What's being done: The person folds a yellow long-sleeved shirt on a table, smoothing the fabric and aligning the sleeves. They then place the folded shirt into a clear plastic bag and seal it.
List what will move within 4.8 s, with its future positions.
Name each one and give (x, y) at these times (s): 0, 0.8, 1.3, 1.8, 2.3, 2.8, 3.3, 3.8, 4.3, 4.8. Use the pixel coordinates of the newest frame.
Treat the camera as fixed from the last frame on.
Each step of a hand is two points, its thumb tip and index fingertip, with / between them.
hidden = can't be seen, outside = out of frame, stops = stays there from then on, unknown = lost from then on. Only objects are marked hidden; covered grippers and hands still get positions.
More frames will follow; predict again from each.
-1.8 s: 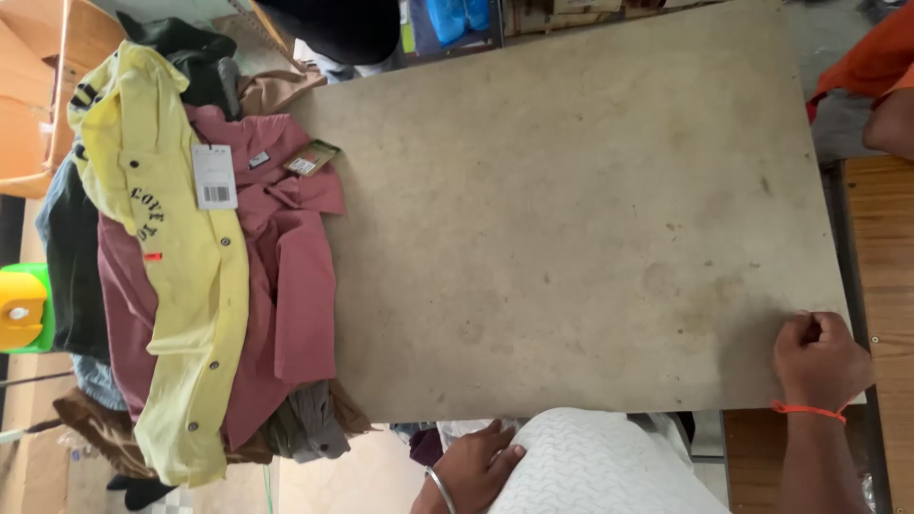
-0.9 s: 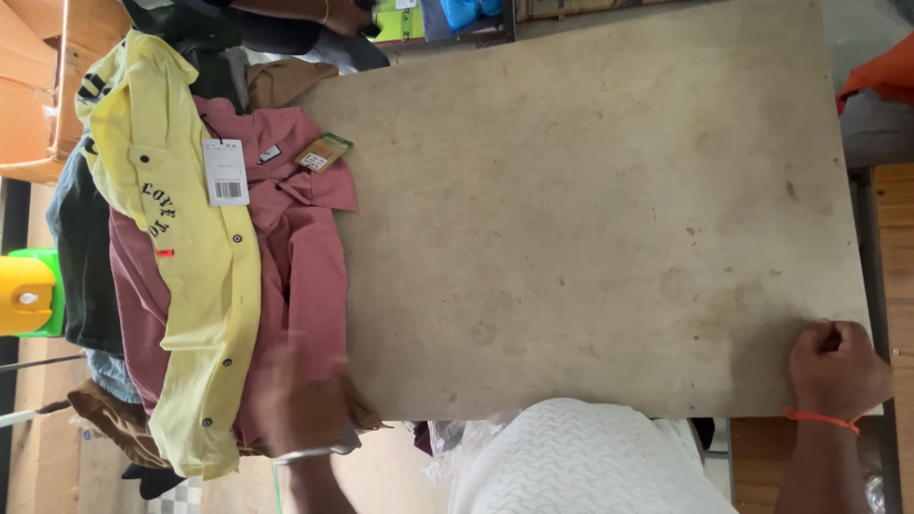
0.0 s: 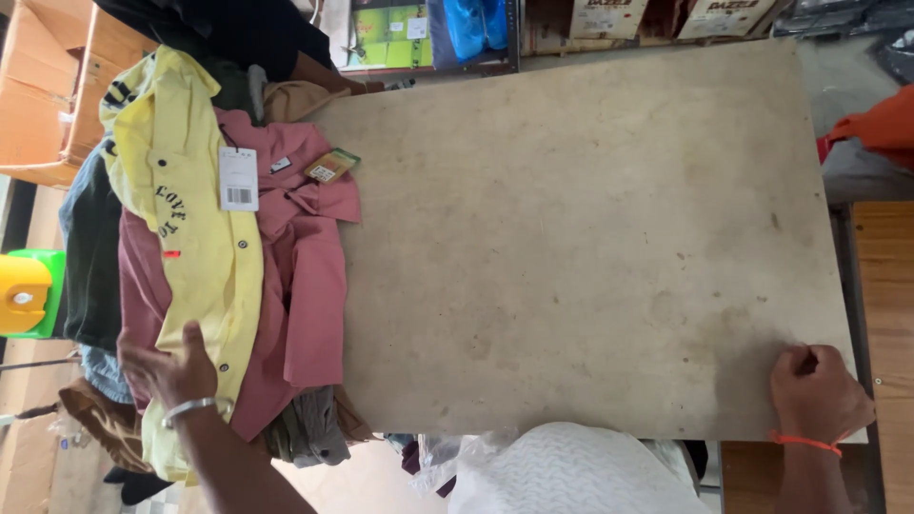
yellow long-sleeved shirt with black lettering: (203, 260) (208, 259) (206, 250) (283, 205) (551, 250) (546, 285) (537, 270) (608, 301) (582, 243) (564, 270)
left hand: (197, 331)/(120, 337) (151, 314)/(139, 315) (251, 280)/(184, 270) (325, 259)/(298, 213) (528, 346)/(533, 320) (475, 372)/(472, 343) (397, 315)/(383, 291) (386, 252)/(374, 225) (450, 296)/(434, 253) (390, 288)/(384, 280)
right hand: (805, 362)/(801, 372) (805, 362)/(800, 369) (823, 362)/(818, 366) (811, 372)/(805, 373) (816, 366)/(811, 375) (659, 303)/(665, 257) (701, 275)/(692, 267) (883, 190)/(888, 168) (622, 295)/(656, 247) (732, 276)/(740, 266)

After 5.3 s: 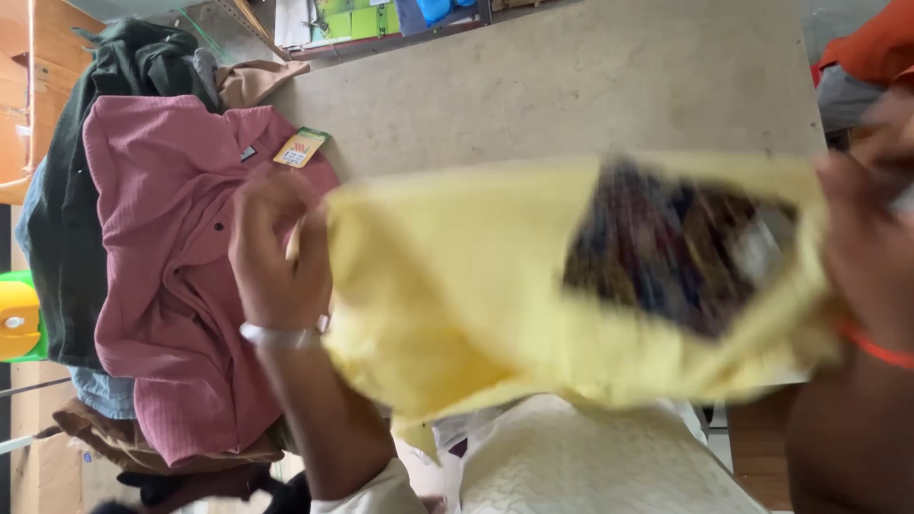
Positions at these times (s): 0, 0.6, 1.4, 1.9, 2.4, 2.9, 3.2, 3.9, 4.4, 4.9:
yellow long-sleeved shirt with black lettering: (550, 278) (551, 227) (564, 214) (571, 227) (570, 236) (572, 231) (573, 228) (573, 228) (573, 228) (581, 235)
left hand: (320, 209)/(304, 194) (426, 282)/(408, 237) (410, 332)/(413, 324) (432, 315)/(391, 275) (426, 351)/(389, 287) (423, 268)/(384, 239) stops
right hand: (796, 199)/(827, 177) (567, 328)/(549, 297) (648, 212)/(694, 160) (704, 267)/(712, 255) (674, 314)/(717, 254) (681, 277)/(723, 234) (680, 276)/(715, 235) (678, 279)/(711, 238) (679, 279)/(711, 240) (707, 285)/(714, 272)

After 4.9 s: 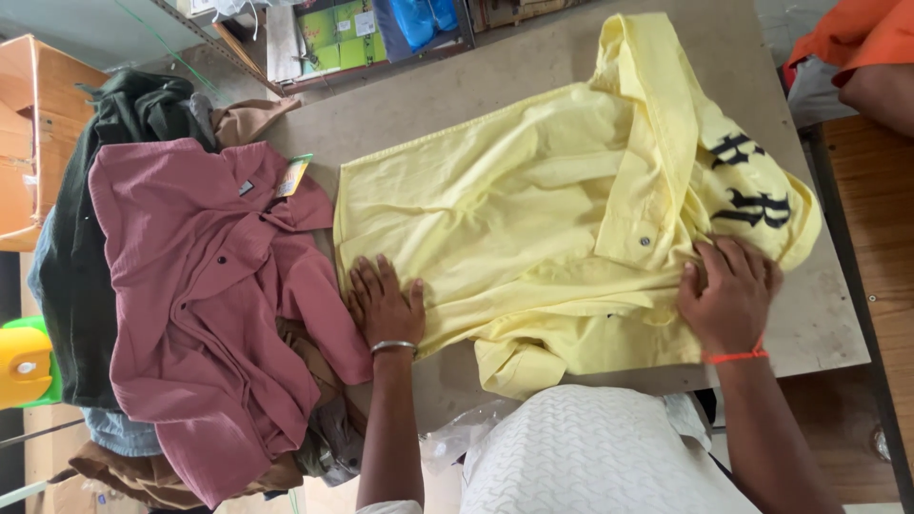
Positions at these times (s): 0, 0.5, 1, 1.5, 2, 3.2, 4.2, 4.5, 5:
yellow long-sleeved shirt with black lettering: (563, 228) (571, 248) (573, 258) stops
left hand: (418, 281)/(378, 255) (423, 289)/(382, 261) (419, 280)/(374, 260) (420, 294)/(373, 277) (418, 299)/(373, 272) (429, 302)/(386, 277) (431, 297)/(389, 271) (442, 297)/(400, 266) (432, 298)/(389, 271)
right hand: (693, 267)/(699, 254) (675, 264)/(708, 274) (687, 289)/(717, 295) (722, 267)/(755, 272) (699, 262)/(726, 268) (690, 248)/(715, 250) (700, 259)/(727, 266) (718, 271)/(748, 277) (705, 265)/(733, 273)

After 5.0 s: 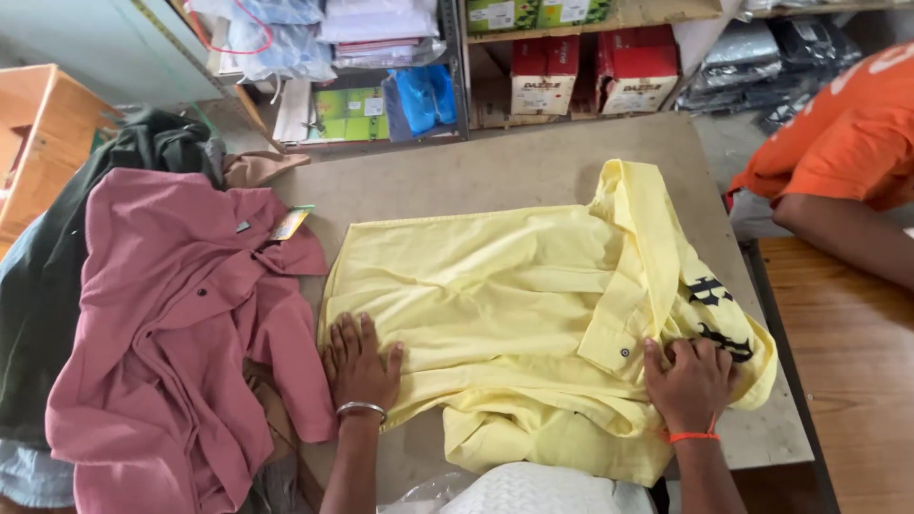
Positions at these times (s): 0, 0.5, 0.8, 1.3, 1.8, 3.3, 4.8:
yellow long-sleeved shirt with black lettering: (543, 317) (543, 317) (543, 317) (557, 318) (552, 314) (553, 280) (553, 309)
left hand: (398, 345)/(361, 313) (396, 340)/(359, 307) (398, 343)/(363, 309) (398, 342)/(363, 309) (396, 345)/(362, 312) (437, 377)/(414, 327) (374, 373)/(355, 344)
right hand: (650, 346)/(673, 357) (644, 338)/(665, 352) (644, 346)/(666, 362) (653, 354)/(666, 373) (668, 306)/(664, 302) (583, 415)/(618, 375) (680, 387)/(705, 356)

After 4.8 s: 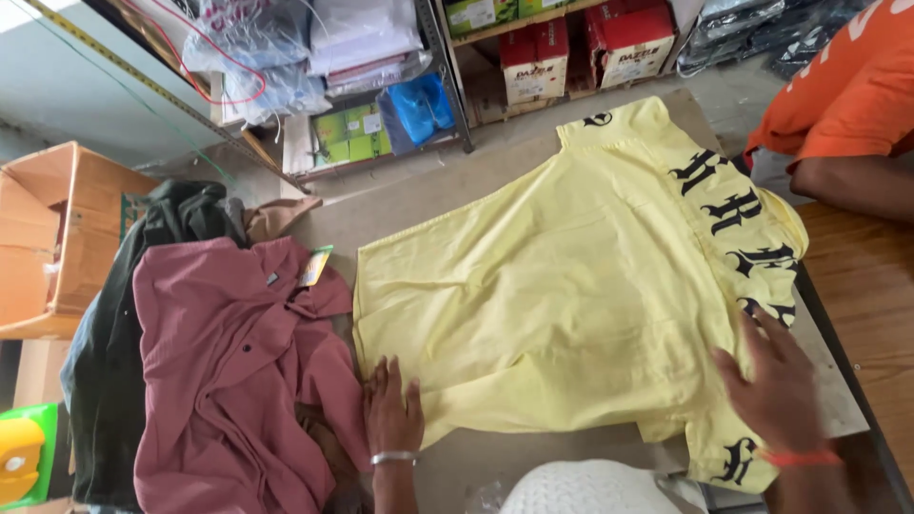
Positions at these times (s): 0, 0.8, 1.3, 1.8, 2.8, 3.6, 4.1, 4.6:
yellow long-sleeved shirt with black lettering: (571, 293) (576, 308) (577, 306) (577, 299) (569, 318) (570, 313) (560, 288) (562, 279)
left hand: (414, 381)/(391, 356) (413, 331)/(373, 310) (420, 295)/(378, 270) (428, 358)/(388, 335) (412, 297)/(366, 273) (402, 258)/(366, 238) (425, 330)/(386, 299) (430, 380)/(400, 352)
right hand: (717, 347)/(739, 310) (705, 297)/(733, 271) (692, 294)/(722, 259) (666, 325)/(691, 286) (657, 258)/(678, 218) (630, 214)/(644, 181) (710, 312)/(718, 288) (737, 412)/(812, 396)

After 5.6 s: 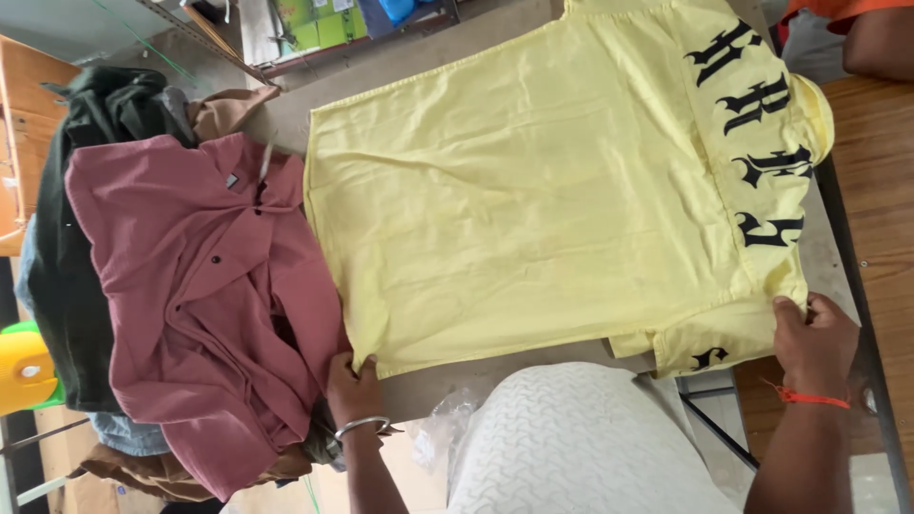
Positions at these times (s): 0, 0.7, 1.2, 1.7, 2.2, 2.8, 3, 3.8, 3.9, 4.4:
yellow long-sleeved shirt with black lettering: (557, 200) (563, 200) (568, 178) (574, 152) (572, 151) (582, 197) (577, 203) (582, 207) (581, 203) (586, 191)
left hand: (373, 354)/(357, 353) (360, 367)/(337, 350) (332, 328)/(324, 321) (313, 231)/(315, 236) (423, 258)/(384, 231) (379, 293)/(354, 273) (381, 287)/(365, 273) (364, 288)/(358, 281) (357, 287)/(351, 282) (418, 270)/(385, 247)
right hand: (778, 298)/(782, 301) (847, 284)/(874, 261) (852, 159)/(849, 143) (814, 102)/(811, 91) (694, 177)/(719, 136) (685, 292)/(722, 226) (695, 299)/(700, 262) (730, 267)/(734, 260) (748, 248)/(753, 244) (593, 266)/(596, 237)

